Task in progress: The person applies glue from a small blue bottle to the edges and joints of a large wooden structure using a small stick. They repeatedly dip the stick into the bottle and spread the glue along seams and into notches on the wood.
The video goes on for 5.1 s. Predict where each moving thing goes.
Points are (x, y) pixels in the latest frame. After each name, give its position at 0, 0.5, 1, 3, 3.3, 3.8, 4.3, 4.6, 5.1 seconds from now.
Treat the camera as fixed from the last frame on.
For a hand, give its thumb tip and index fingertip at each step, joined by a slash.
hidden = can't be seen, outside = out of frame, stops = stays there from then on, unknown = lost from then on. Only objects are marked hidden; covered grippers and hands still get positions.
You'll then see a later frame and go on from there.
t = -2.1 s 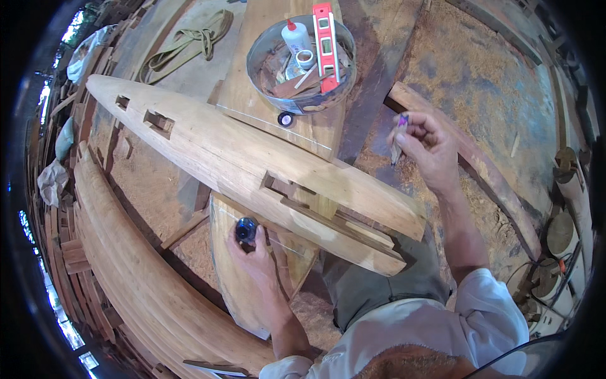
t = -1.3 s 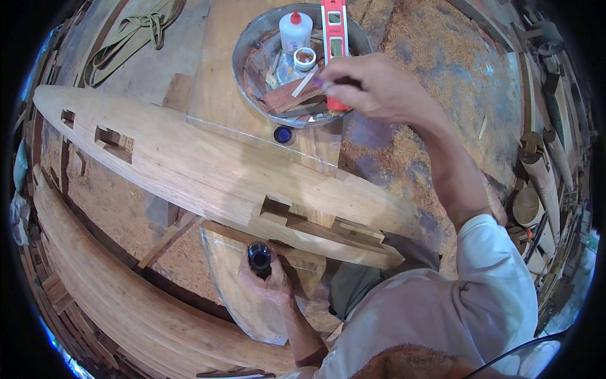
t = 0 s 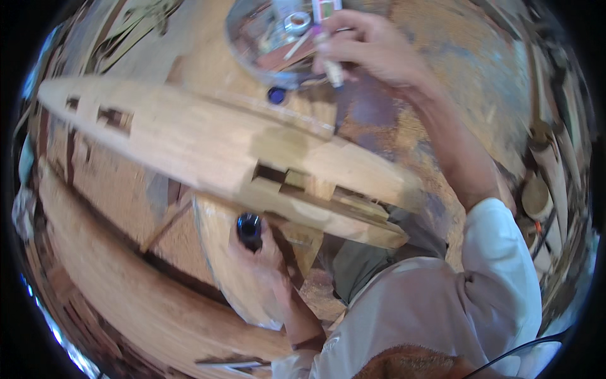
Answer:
small blue glass bottle: (249, 230) (283, 258) (334, 266) (308, 292) (307, 287) (310, 286) (313, 285) (300, 289) (273, 271)
flat wooden stick with purple-stained ends: (329, 60) (373, 228) (386, 260) (302, 226) (304, 223) (305, 222) (313, 227) (338, 249) (355, 263)
left hand: (263, 222)/(237, 220) (296, 252)/(269, 253) (344, 262)/(325, 262) (319, 286)/(300, 290) (317, 282)/(299, 286) (321, 280)/(303, 283) (322, 280)/(304, 283) (311, 282)/(291, 287) (289, 266)/(264, 269)
right hand: (322, 46)/(318, 41) (378, 226)/(374, 217) (394, 262)/(390, 254) (308, 230)/(300, 229) (311, 226)/(303, 227) (311, 225)/(304, 224) (319, 230)/(312, 230) (345, 248)/(342, 249) (362, 261)/(358, 261)

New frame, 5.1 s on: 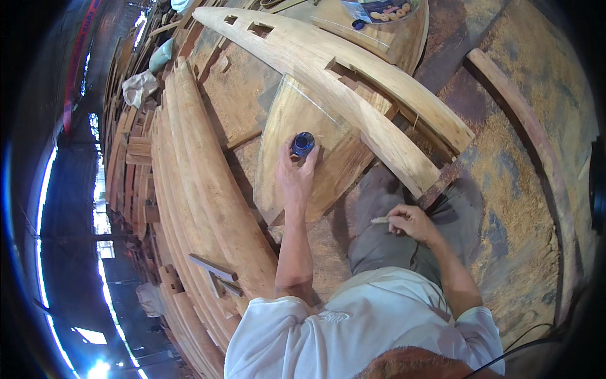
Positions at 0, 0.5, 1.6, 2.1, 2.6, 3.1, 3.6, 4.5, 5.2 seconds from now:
small blue glass bottle: (302, 145) (310, 145) (311, 145) (313, 142) (316, 147) (316, 148) (315, 145) (309, 141) (309, 141)
flat wooden stick with purple-stained ends: (383, 220) (376, 229) (385, 162) (344, 143) (322, 151) (338, 150) (355, 149) (445, 59) (452, 64)
left hand: (317, 151)/(297, 140) (326, 149)/(306, 140) (329, 148)/(308, 139) (329, 145)/(306, 133) (330, 152)/(309, 140) (329, 151)/(310, 140) (329, 146)/(304, 139) outside outside
right hand: (391, 220)/(388, 222) (388, 228)/(384, 226) (394, 164)/(390, 162) (353, 146)/(351, 138) (332, 161)/(329, 155) (329, 159)/(331, 157) (366, 152)/(361, 148) (456, 63)/(451, 61) (459, 65)/(455, 65)

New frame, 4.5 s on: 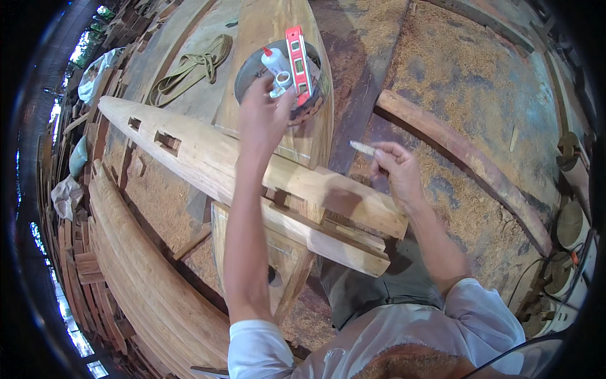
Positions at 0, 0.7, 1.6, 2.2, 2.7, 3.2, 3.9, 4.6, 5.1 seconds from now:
flat wooden stick with purple-stained ends: (366, 150) (373, 150) (381, 157) (388, 163) (387, 163) (390, 164) (387, 164) stops
red spirit level: (299, 65) (258, 57) (253, 85) (243, 82) stops
left hand: (291, 98)/(271, 85) (269, 72)/(258, 69) (267, 98)/(252, 99) (283, 92)/(279, 90) (292, 89)/(280, 78) (289, 94)/(282, 88) (294, 97)/(292, 87) (294, 91)/(279, 91) (291, 93)/(286, 93)
right hand: (379, 153)/(372, 148) (381, 150)/(376, 150) (390, 157)/(386, 155) (397, 163)/(392, 162) stops

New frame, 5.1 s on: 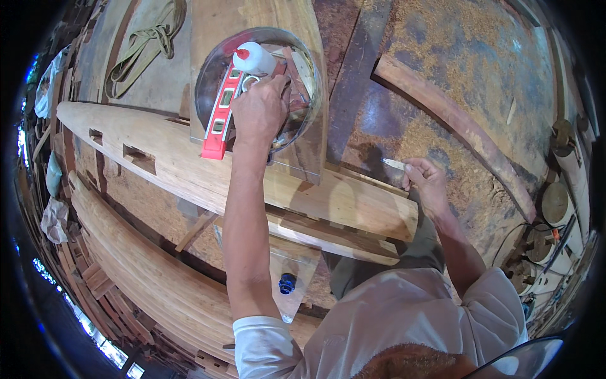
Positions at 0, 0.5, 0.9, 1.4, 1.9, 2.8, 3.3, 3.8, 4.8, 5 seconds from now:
small blue glass bottle: (287, 283) (287, 283) (287, 283) (287, 283) (287, 283) (287, 283) (297, 283) (311, 282) (318, 280) (317, 281)
flat wooden stick with purple-stained ends: (398, 165) (397, 165) (399, 163) (359, 96) hidden hidden hidden hidden hidden hidden
thin wooden stick: hidden hidden (280, 81) (271, 81) (257, 104) (317, 276) (313, 289) (324, 303) hidden hidden
left hand: (286, 88)/(278, 86) (291, 89)/(274, 87) (279, 97)/(269, 97) (266, 87)/(266, 91) (264, 126)/(261, 123) (295, 280)/(264, 279) (306, 277)/(286, 283) (321, 277)/(302, 285) (328, 273)/(310, 281) (327, 274)/(311, 282)
right hand: (407, 167)/(402, 163) (407, 168)/(401, 164) (410, 166)/(404, 162) (375, 101)/(365, 96) (269, 111)/(264, 103) (328, 275)/(324, 269) (325, 290)/(321, 284) (332, 301)/(330, 300) (333, 293)/(331, 289) (333, 292)/(331, 288)

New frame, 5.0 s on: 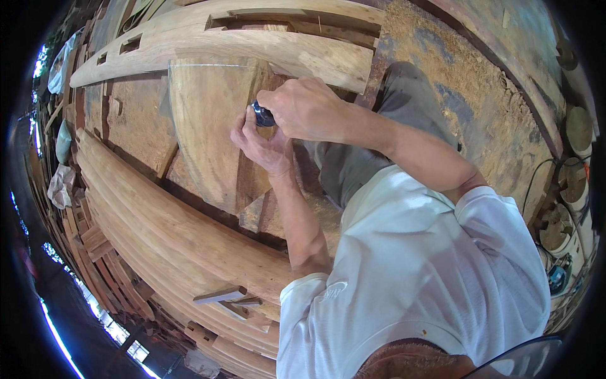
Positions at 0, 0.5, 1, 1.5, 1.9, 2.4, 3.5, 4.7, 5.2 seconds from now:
small blue glass bottle: (262, 114) (255, 118) (261, 115) (288, 110) (294, 111) (219, 137) (203, 132) stops
thin wooden stick: hidden (278, 112) (279, 110) (283, 98) (285, 89) (288, 80) (267, 80) (269, 86) (274, 87)
left hand: (281, 112)/(251, 108) (271, 116)/(243, 116) (279, 111)/(245, 116) (309, 104)/(276, 108) (311, 105)/(282, 106) (234, 122)/(212, 142) (218, 117)/(199, 136) stops
right hand: (277, 112)/(275, 108) (296, 109)/(299, 110) (298, 109)/(296, 103) (301, 110)/(300, 102) (309, 105)/(307, 103) (302, 82)/(298, 86) (276, 86)/(269, 91) (277, 93)/(273, 97) (284, 92)/(280, 95)

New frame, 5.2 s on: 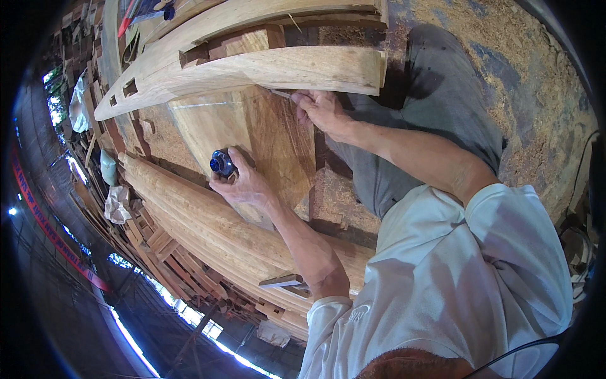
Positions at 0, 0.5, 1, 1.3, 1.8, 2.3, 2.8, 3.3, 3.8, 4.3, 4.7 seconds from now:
small blue glass bottle: (223, 163) (223, 161) (223, 160) (223, 160) (227, 157) (234, 150) (240, 147) (237, 154) (236, 169) stops
thin wooden stick: (282, 94) (288, 92) (277, 93) (270, 92) (298, 96) (232, 163) (240, 133) (253, 92) hidden hidden hidden
left hand: (231, 147)/(220, 168) (231, 147)/(221, 165) (232, 146)/(221, 165) (233, 145)/(221, 164) (238, 144)/(224, 160) (249, 142)/(224, 156) (252, 145)/(229, 153) (247, 142)/(225, 157) (247, 156)/(228, 171) stops
right hand: (295, 97)/(292, 99) (300, 92)/(298, 98) (287, 94)/(282, 100) (280, 94)/(276, 97) (308, 100)/(308, 103) (250, 156)/(250, 155) (247, 159)/(244, 157) (266, 79)/(260, 76) (258, 70)/(256, 69) (259, 77)/(259, 70) (263, 79)/(265, 74)

